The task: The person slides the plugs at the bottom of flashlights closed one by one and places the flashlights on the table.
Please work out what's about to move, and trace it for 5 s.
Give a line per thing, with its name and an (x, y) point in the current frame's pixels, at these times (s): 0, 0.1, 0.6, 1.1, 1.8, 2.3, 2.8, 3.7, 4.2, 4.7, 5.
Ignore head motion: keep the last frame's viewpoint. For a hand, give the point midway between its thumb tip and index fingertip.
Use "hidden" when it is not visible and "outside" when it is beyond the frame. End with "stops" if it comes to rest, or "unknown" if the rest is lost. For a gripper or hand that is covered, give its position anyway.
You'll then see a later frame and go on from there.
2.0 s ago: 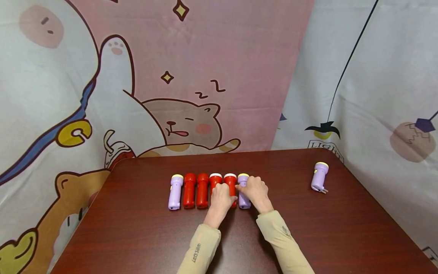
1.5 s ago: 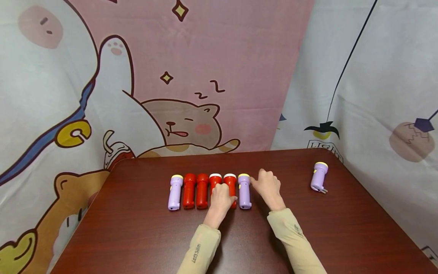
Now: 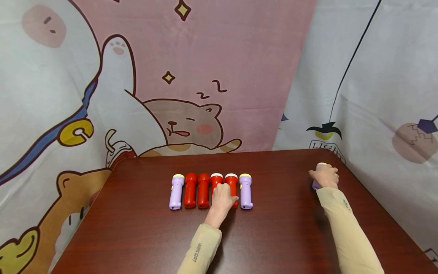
purple flashlight with yellow rim: (319, 177) (319, 176) (320, 176) (318, 177) (312, 176) (302, 170) (288, 168) (268, 170) (261, 173) (258, 173) (258, 174)
left hand: (235, 197) (235, 197) (236, 197) (236, 197) (235, 197) (235, 197) (236, 197) (236, 197) (236, 197) (242, 189) (250, 187)
right hand: (325, 171) (324, 173) (323, 178) (323, 177) (315, 176) (306, 169) (292, 167) (270, 170) (262, 173) (259, 174) (258, 174)

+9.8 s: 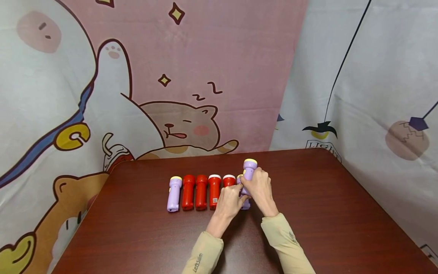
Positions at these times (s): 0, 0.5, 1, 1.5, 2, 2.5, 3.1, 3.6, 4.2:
purple flashlight with yellow rim: (248, 177) (248, 177) (248, 176) (249, 177) (249, 178) (249, 178) (249, 180) (252, 180) (259, 188)
right hand: (250, 177) (250, 177) (250, 177) (251, 177) (251, 177) (250, 178) (251, 179) (254, 180) (259, 188)

